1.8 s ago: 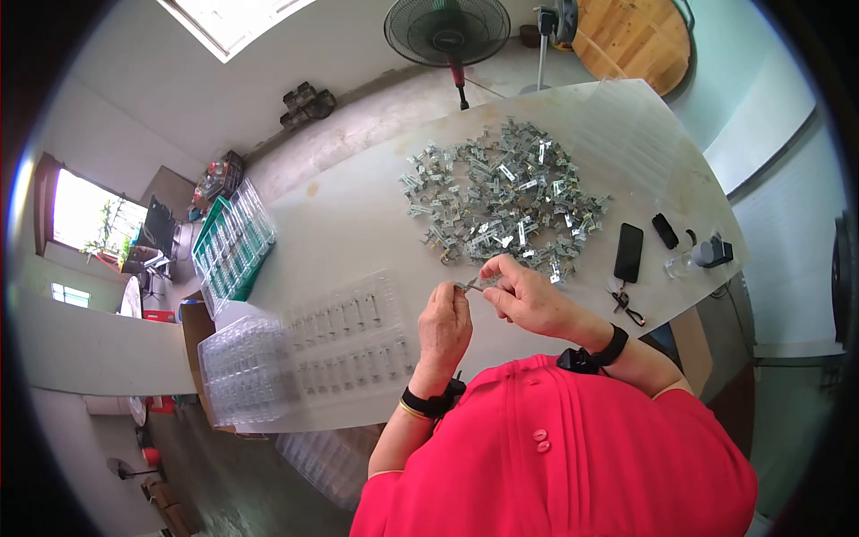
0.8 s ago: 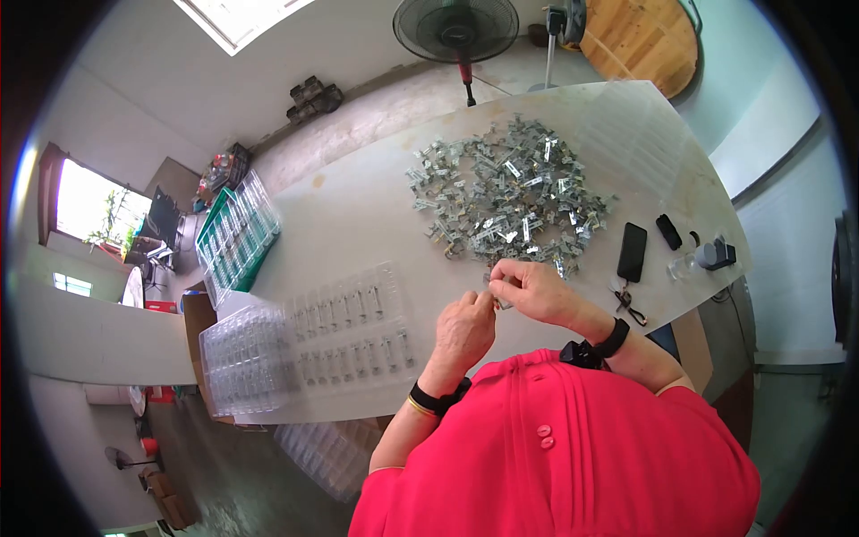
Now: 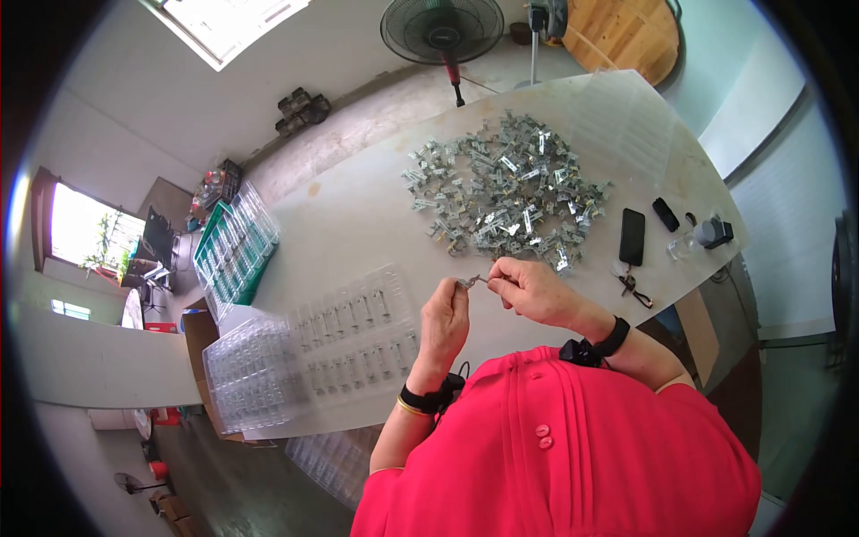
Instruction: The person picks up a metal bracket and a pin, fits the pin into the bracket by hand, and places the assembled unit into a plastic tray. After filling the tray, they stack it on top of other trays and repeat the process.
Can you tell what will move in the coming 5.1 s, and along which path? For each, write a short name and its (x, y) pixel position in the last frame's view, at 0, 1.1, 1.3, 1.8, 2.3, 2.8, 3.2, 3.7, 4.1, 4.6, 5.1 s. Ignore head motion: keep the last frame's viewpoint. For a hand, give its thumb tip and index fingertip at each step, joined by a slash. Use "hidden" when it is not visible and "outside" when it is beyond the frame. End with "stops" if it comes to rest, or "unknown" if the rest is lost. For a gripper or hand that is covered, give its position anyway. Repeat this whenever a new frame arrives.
metal bracket: (466, 283) (523, 284) (516, 269) (529, 255) (528, 266) (504, 269) (495, 291) (484, 285) (506, 291) (498, 270) (393, 292)
thin metal pin: (483, 279) hidden hidden hidden (539, 245) (517, 267) (502, 290) (506, 273) (510, 277) (514, 281) (517, 284)
left hand: (464, 285)/(464, 291) (512, 289)/(515, 284) (507, 276)/(507, 273) (533, 268)/(524, 263) (522, 279)/(528, 289) (500, 288)/(495, 290) (492, 303)/(489, 304) (478, 301)/(477, 302) (498, 301)/(501, 309) (496, 289)/(487, 292) (399, 300)/(395, 305)
right hand: (492, 284)/(496, 287) (522, 250)/(519, 251) (531, 254)/(529, 258) (540, 245)/(543, 251) (547, 242)/(548, 247) (529, 269)/(528, 266) (511, 295)/(513, 298) (516, 272)/(515, 275) (514, 266)/(510, 270) (506, 246)/(502, 251) (523, 283)/(525, 288)

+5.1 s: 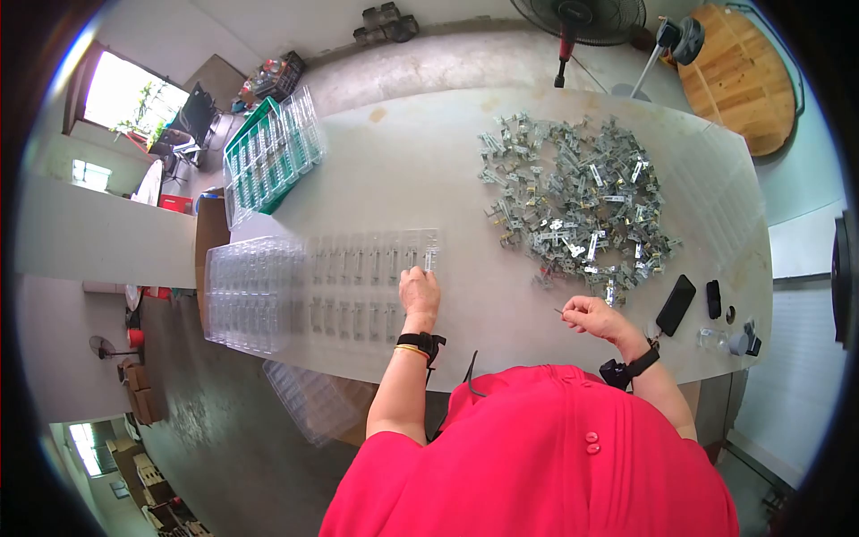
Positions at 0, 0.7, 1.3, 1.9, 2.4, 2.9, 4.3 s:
thin metal pin: (558, 311) (547, 322) (558, 332) (559, 338) (547, 357) (549, 358) hidden
clear plastic tray: (314, 397) (314, 397) (314, 397) (314, 397) (314, 397) (304, 390) (273, 408)
left hand: (431, 272)/(425, 275) (433, 268)/(424, 270) (409, 285)/(398, 285) (364, 428)/(363, 429) (319, 415)/(316, 415) (323, 410)/(321, 412) (269, 445)/(265, 448)
right hand: (565, 314)/(564, 318) (552, 326)/(553, 329) (560, 333)/(563, 338) (562, 338)/(566, 342) (549, 357)/(555, 359) (550, 357)/(555, 359) (550, 327)/(551, 329)

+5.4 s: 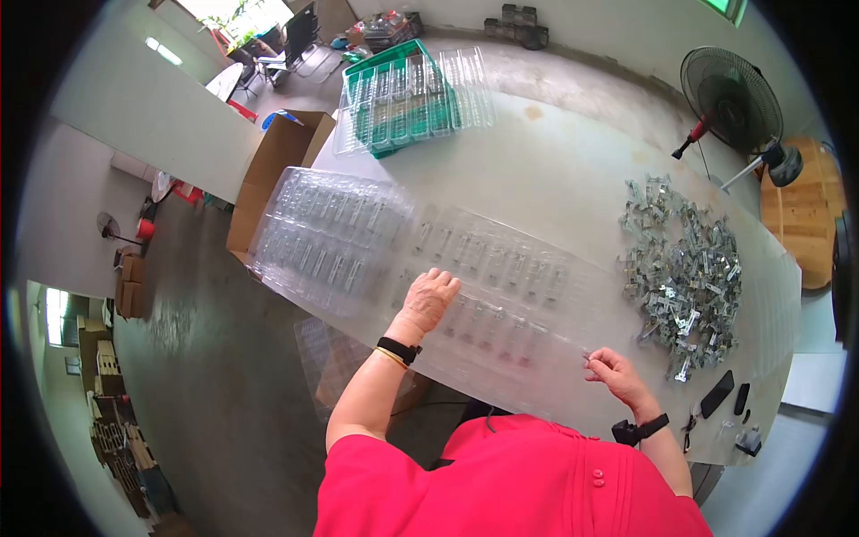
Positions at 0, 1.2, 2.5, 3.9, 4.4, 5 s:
thin metal pin: (585, 358) hidden (624, 381) hidden hidden hidden
clear plastic tray: (490, 303) (481, 293) (487, 281) stops
red plastic stool: (471, 456) (471, 456) (471, 456) (471, 456) (517, 486) (484, 494)
left hand: (448, 293)/(452, 289) (423, 273)/(427, 270) (623, 381)/(626, 374) (611, 388)/(609, 382) (617, 391)/(615, 390) (611, 390)/(611, 390)
right hand: (592, 359)/(590, 363) (547, 343)/(546, 344) (629, 384)/(621, 385) (562, 522)/(558, 529) (534, 480)/(530, 487) (520, 458)/(524, 455)

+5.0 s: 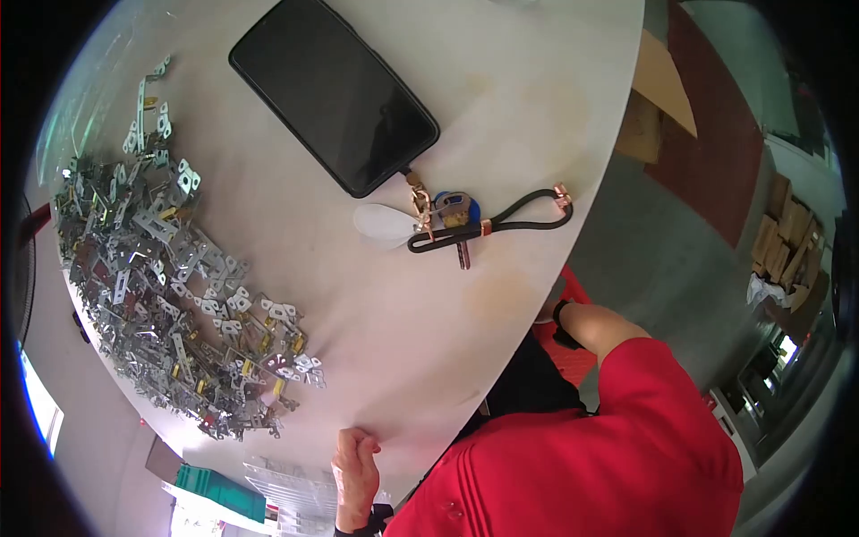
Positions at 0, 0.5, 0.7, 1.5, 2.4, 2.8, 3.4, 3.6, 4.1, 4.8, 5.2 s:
thin metal pin: hidden hidden hidden hidden hidden hidden hidden hidden hidden (285, 503) (262, 524)
red plastic stool: (566, 342) hidden hidden hidden hidden hidden (535, 243) (530, 262) (525, 267) stops
left hand: (366, 439)/(365, 441) (364, 439)/(368, 439) (369, 441)/(371, 439) (375, 442)/(375, 436) (376, 440)/(369, 431) (366, 441)/(358, 441) (369, 435)/(359, 431) (367, 424)/(355, 421) (339, 489)/(327, 480) (286, 507)/(285, 497) (321, 464)/(299, 463)
right hand: (521, 314)/(520, 295) (469, 274)/(468, 256) (458, 269)/(458, 253) (471, 276)/(472, 264) (498, 294)/(499, 286) (507, 275)/(508, 263) (504, 268)/(505, 252) (536, 311)/(536, 289) outside (297, 508)/(289, 500) (271, 526)/(269, 518)

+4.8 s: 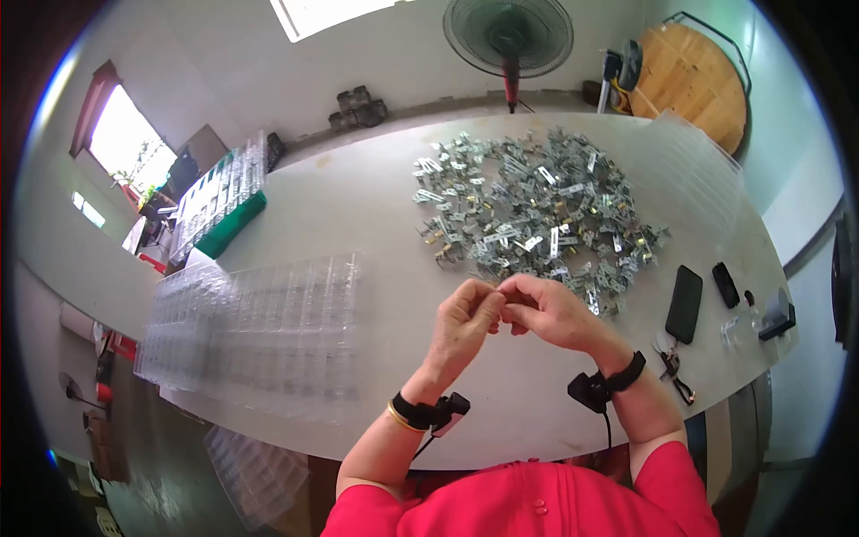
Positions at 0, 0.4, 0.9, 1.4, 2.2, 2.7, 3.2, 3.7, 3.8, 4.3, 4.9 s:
thin metal pin: (501, 295) (514, 263) (479, 246) hidden hidden (556, 223) (541, 220) hidden hidden hidden hidden
left hand: (497, 295)/(500, 297) (516, 339)/(535, 318) (536, 359)/(570, 340) (475, 263)/(483, 260) (477, 274)/(483, 271) (477, 269)/(481, 268) (485, 264)/(487, 265) (490, 264)/(491, 267) (489, 263)/(490, 269) (462, 281)/(475, 276) (446, 275)/(456, 280)
right hand: (505, 307)/(498, 300) (521, 272)/(514, 273) (491, 253)/(488, 244) (574, 195)/(570, 196) (657, 266)/(628, 272) (559, 223)/(565, 227) (546, 226)/(551, 225) (542, 237)/(538, 233) (542, 239)/(536, 234) (529, 248)/(533, 248) (518, 262)/(522, 263)

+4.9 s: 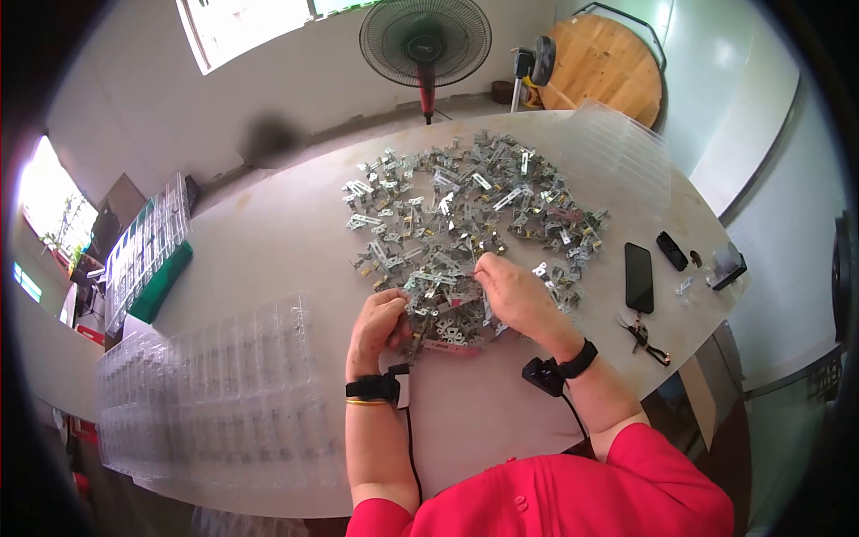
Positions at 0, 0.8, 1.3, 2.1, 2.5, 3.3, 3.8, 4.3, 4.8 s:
thin metal pin: hidden hidden hidden hidden hidden hidden (679, 258) (608, 252) (613, 252)
metal bracket: hidden hidden hidden hidden hidden hidden hidden (434, 281) (453, 282)
left hand: (401, 302)/(412, 305) (401, 302)/(411, 303) (402, 302)/(412, 304) (403, 298)/(413, 302) (397, 299)/(407, 300) (389, 292)/(398, 293) (460, 293)/(455, 283) (445, 295)/(444, 287) (456, 294)/(457, 288)
right hand: (478, 275)/(481, 275) (705, 277)/(708, 305) (747, 281)/(754, 309) (696, 335)/(702, 352) (663, 413)/(684, 367) (586, 321)/(575, 345) (675, 266)/(676, 278) (614, 255)/(606, 275) (621, 252)/(612, 270)

